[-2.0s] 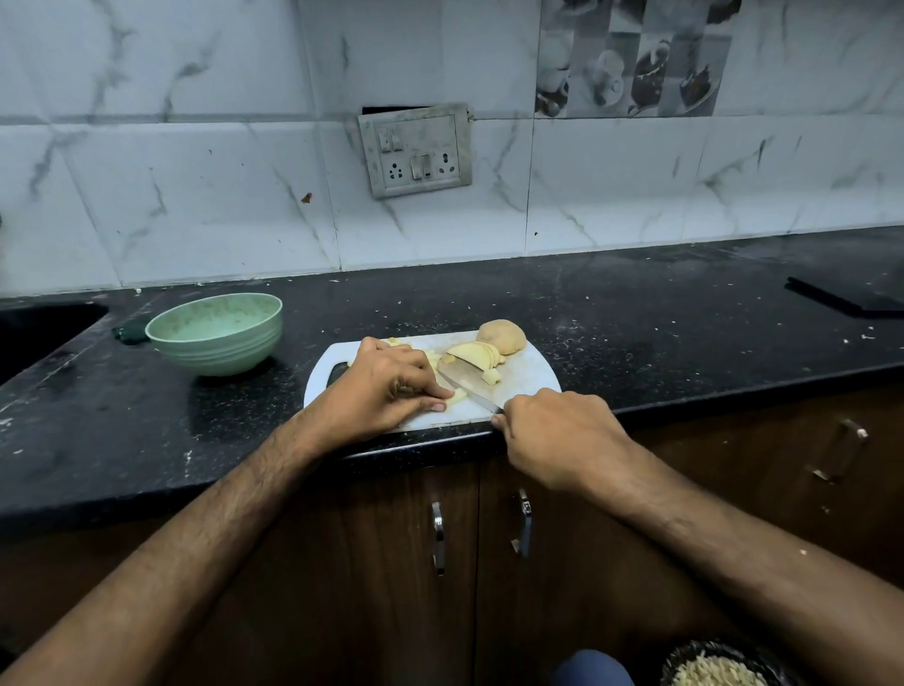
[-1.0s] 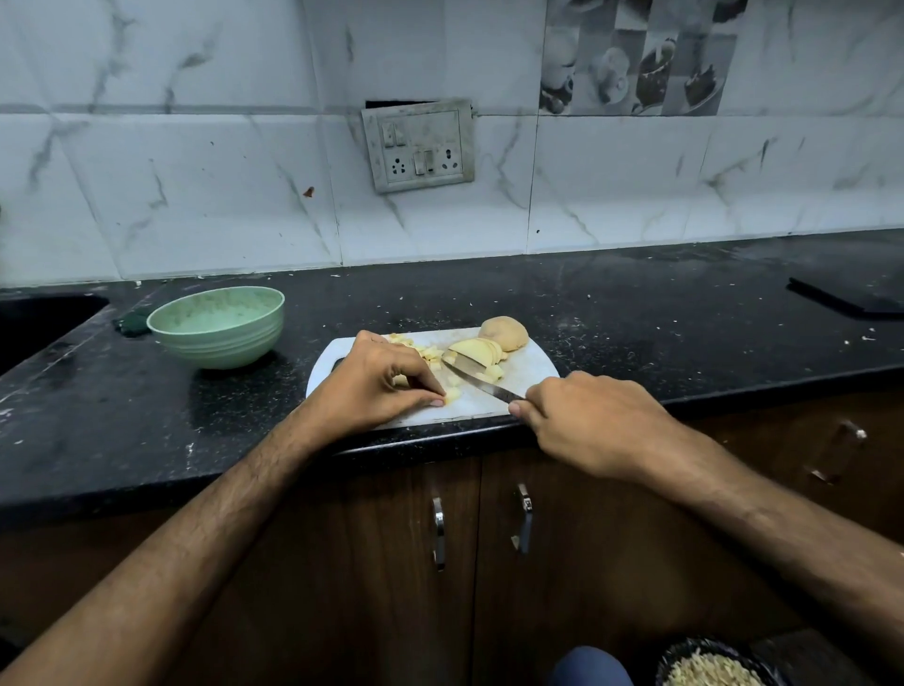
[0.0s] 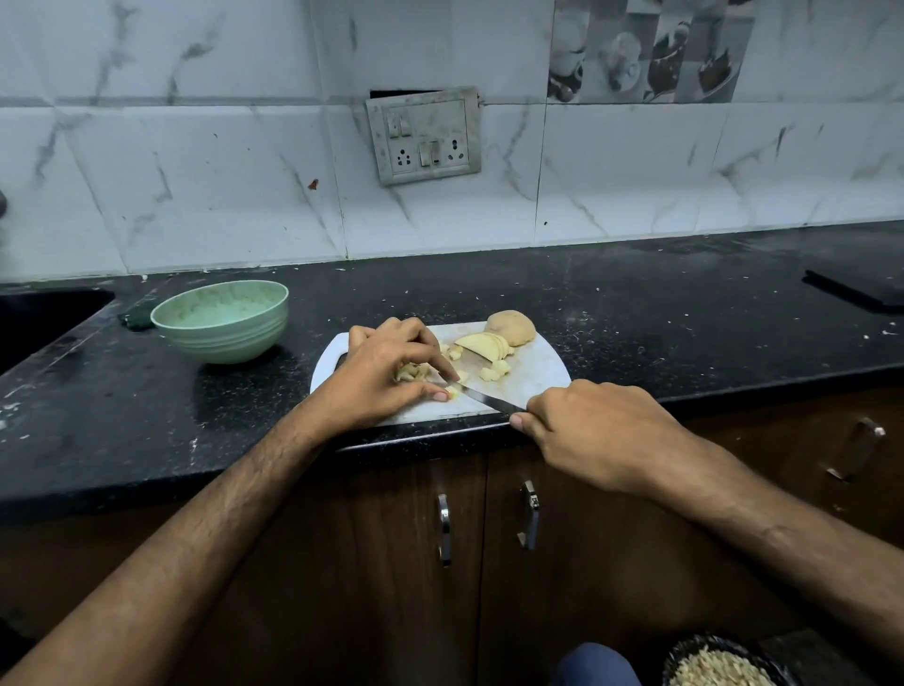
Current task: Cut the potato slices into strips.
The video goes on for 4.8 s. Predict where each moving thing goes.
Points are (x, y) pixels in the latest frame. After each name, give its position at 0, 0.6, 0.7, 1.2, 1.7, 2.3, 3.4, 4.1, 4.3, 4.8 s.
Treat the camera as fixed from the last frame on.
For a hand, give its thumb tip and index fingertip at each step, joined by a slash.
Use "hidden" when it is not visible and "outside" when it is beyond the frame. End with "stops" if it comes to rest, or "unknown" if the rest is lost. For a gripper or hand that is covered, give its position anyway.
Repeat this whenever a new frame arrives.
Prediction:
small kitchen knife: (494, 403) (490, 405) (494, 413) (545, 383) (516, 261) (509, 269) (505, 272) (504, 369) (499, 372) (495, 373)
small stack of potato slices: hidden hidden hidden hidden hidden (488, 346) (491, 374) (486, 375) stops
left hand: (454, 395)/(457, 376) (457, 392)/(459, 373) (458, 391)/(462, 376) (446, 381)/(451, 372) (504, 374)/(518, 363) (472, 338)/(467, 326) (467, 355)/(472, 363) (488, 374)/(465, 358) (492, 377)/(466, 359) (488, 378)/(468, 368)
right hand: (509, 404)/(547, 432) (506, 411)/(541, 433) (506, 416)/(540, 434) (564, 389)/(610, 403) (518, 280)/(520, 316) (516, 289)/(517, 326) (511, 289)/(515, 325) (520, 375)/(537, 384) (522, 389)/(527, 387) (515, 391)/(518, 388)

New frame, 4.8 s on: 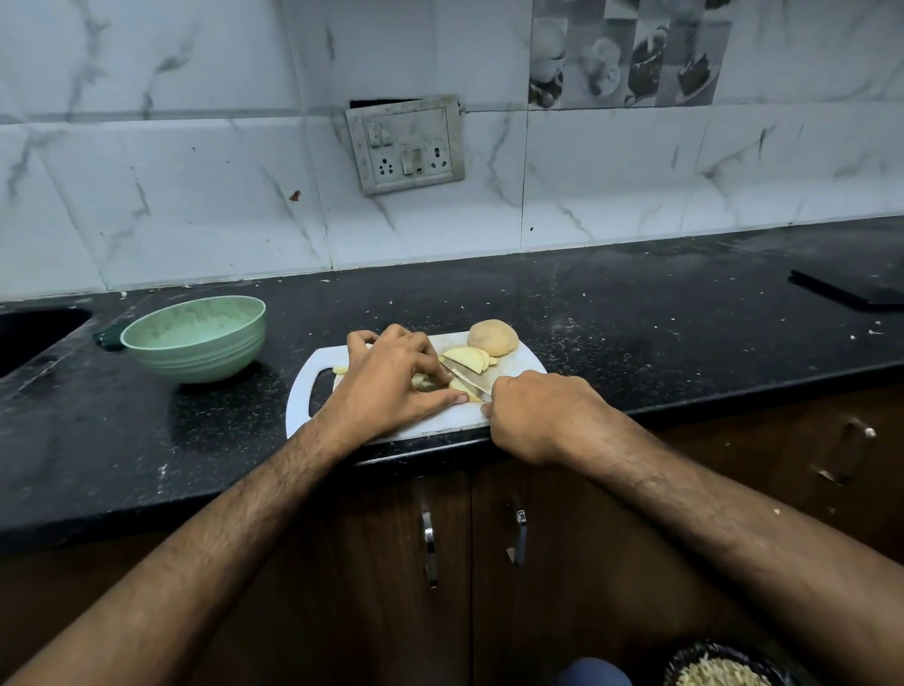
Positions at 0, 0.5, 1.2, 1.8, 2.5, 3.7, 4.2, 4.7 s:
small kitchen knife: (476, 386) (501, 404) (483, 401) (513, 400) (504, 392) (503, 393) (481, 404) (481, 413)
small stack of potato slices: (466, 390) (467, 391) (464, 391) (462, 392) (462, 395) (459, 396) (456, 397) (445, 398)
left hand: (469, 392)/(450, 381) (470, 390)/(450, 381) (460, 393)/(446, 388) (452, 377)/(460, 369) (451, 396)/(461, 385) (446, 400)/(449, 395) stops
right hand: (496, 405)/(500, 401) (523, 418)/(538, 426) (500, 405)/(517, 413) (527, 405)/(552, 416) (520, 397)/(547, 412) (514, 399)/(540, 417) (493, 414)/(510, 423) (499, 422)/(524, 434)

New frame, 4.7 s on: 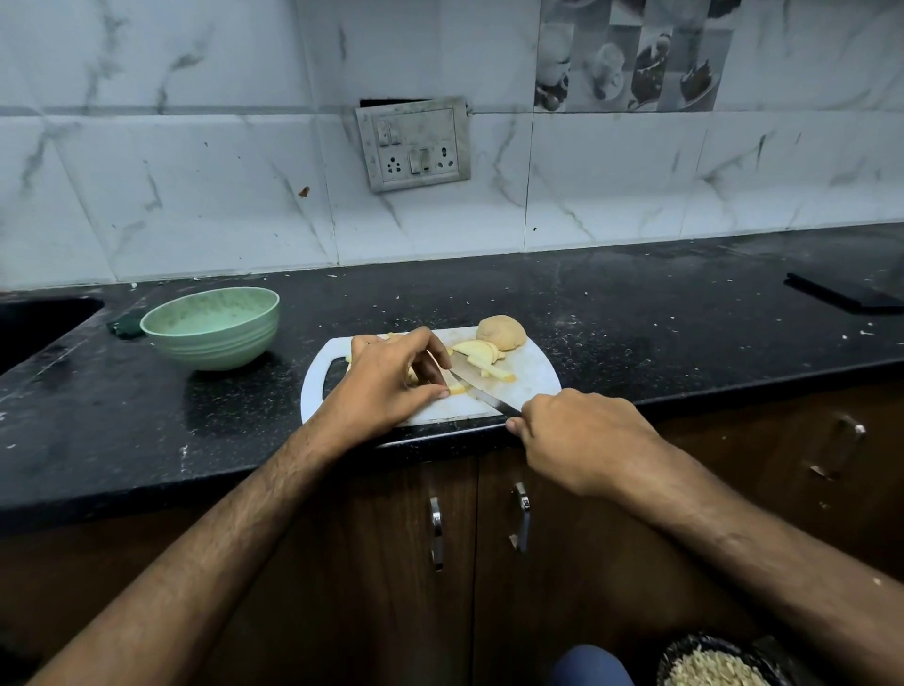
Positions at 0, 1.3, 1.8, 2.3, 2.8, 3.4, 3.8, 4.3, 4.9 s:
small kitchen knife: (490, 400) (487, 397) (491, 389) (480, 404) (505, 399) (513, 292) stops
left hand: (450, 392)/(443, 368) (447, 392)/(440, 358) (439, 390)/(438, 354) (440, 388)/(449, 363) (452, 389)/(467, 388) (483, 368)/(465, 364) (484, 368)/(474, 363) (470, 368)/(469, 360) (498, 371)/(499, 362)
right hand: (507, 409)/(530, 421) (506, 406)/(536, 422) (506, 397)/(535, 417) (495, 412)/(519, 423) (523, 403)/(549, 404) (517, 309)/(530, 347) (516, 310)/(524, 350) stops

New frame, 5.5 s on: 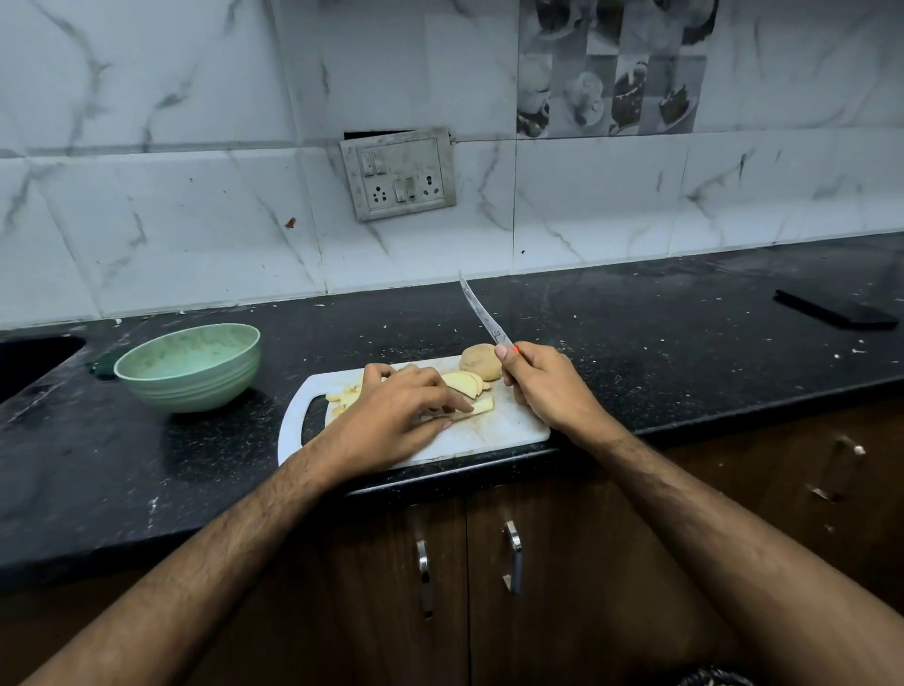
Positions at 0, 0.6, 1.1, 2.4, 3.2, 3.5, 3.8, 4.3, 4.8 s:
small kitchen knife: (493, 328) (520, 394) (524, 421) (519, 412) (494, 430) (495, 430) (485, 435) (483, 439) (498, 438)
long potato strip: (476, 407) (473, 408) (471, 409) (467, 412) (452, 419) (448, 419) (445, 422) (442, 421) hidden
left hand: (451, 414)/(470, 405) (442, 420)/(466, 408) (443, 419)/(469, 408) (441, 423)/(455, 417) (438, 422)/(447, 416) (438, 420)/(440, 415) (438, 421)/(434, 416) (439, 423)/(424, 416) (441, 418)/(454, 412)
right hand: (498, 342)/(509, 381) (535, 404)/(565, 435) (539, 428)/(570, 445) (534, 416)/(560, 427) (512, 437)/(535, 442) (511, 437)/(537, 441) (503, 446)/(530, 458) (495, 442)/(527, 456) (515, 446)/(546, 448)

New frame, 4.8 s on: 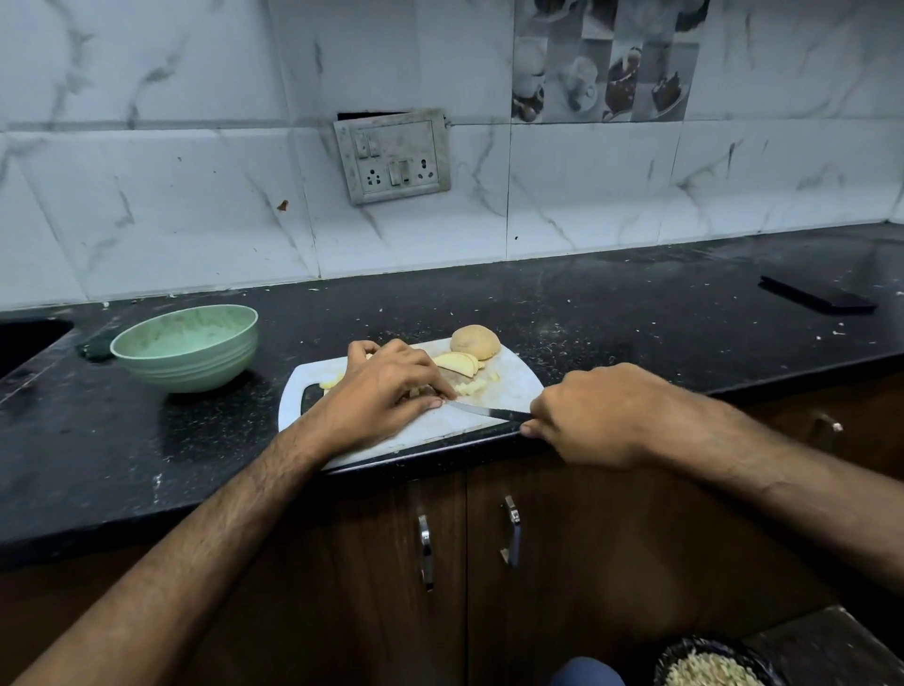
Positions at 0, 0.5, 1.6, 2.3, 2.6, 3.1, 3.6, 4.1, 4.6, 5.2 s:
small kitchen knife: (500, 413) (527, 296) (499, 314) (500, 316) (501, 315) (512, 341) (527, 388) stops
half-moon potato slices: (456, 364) (456, 364) (456, 364) (456, 344) (465, 351) (485, 391) (495, 387) stops
left hand: (442, 397)/(454, 390) (470, 377)/(487, 363) (452, 369)/(436, 361) (469, 346)/(463, 329) (486, 354)/(469, 345) (476, 390)/(471, 377) (490, 387)/(475, 382) (490, 384)/(466, 382) (490, 385)/(465, 364) (488, 391)/(473, 367)
right hand: (517, 420)/(546, 422) (532, 313)/(546, 349) (509, 329)/(520, 363) (508, 328)/(519, 361) (511, 327)/(520, 358) (526, 348)/(539, 376) (542, 389)/(564, 405) (537, 393)/(555, 404) (542, 400)/(565, 412) (540, 398)/(563, 412)

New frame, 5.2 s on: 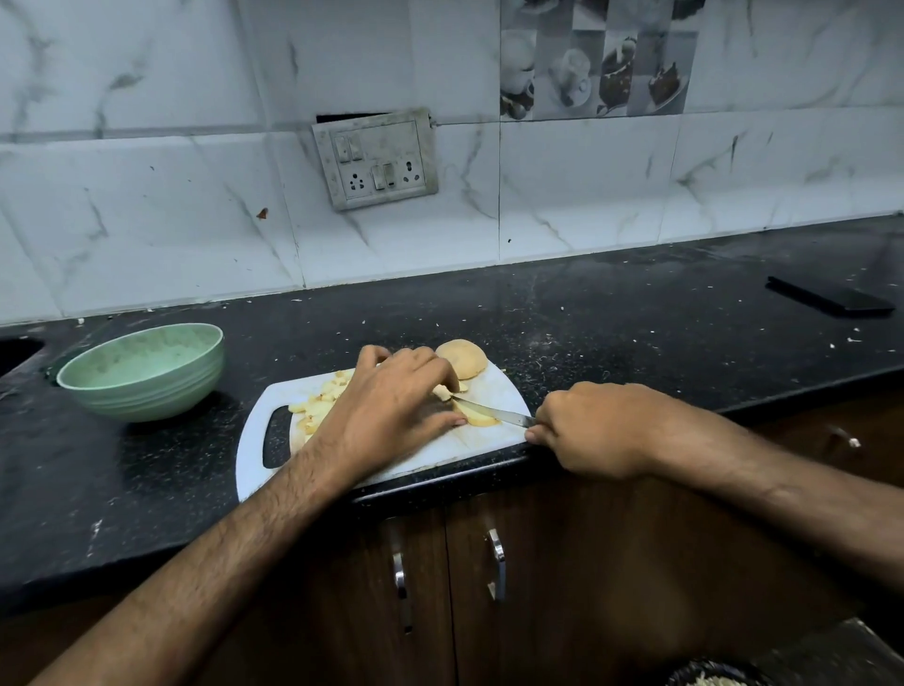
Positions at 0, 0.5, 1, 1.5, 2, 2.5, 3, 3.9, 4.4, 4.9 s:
small kitchen knife: (507, 416) (511, 420) (505, 429) (511, 415) (539, 424) (534, 420) (525, 418) (504, 439) (504, 439) (501, 431)
half-moon potato slices: (475, 414) (477, 417) (475, 417) (478, 414) (478, 419) (473, 416) (467, 435) (446, 431) stops
left hand: (467, 417)/(451, 390) (468, 424)/(458, 421) (467, 425)/(463, 422) (467, 425)/(454, 423) (461, 414)/(473, 407) (463, 410)/(472, 400) (459, 429)/(449, 420) (433, 445)/(443, 434) (433, 444)/(440, 434) (435, 443)/(431, 438)
right hand: (522, 426)/(548, 441) (526, 435)/(552, 450) (537, 447)/(545, 448) (527, 424)/(569, 449) (556, 429)/(596, 455) (553, 423)/(578, 433) (543, 422)/(564, 435) (515, 445)/(552, 464) (519, 444)/(553, 463) (516, 436)/(558, 456)

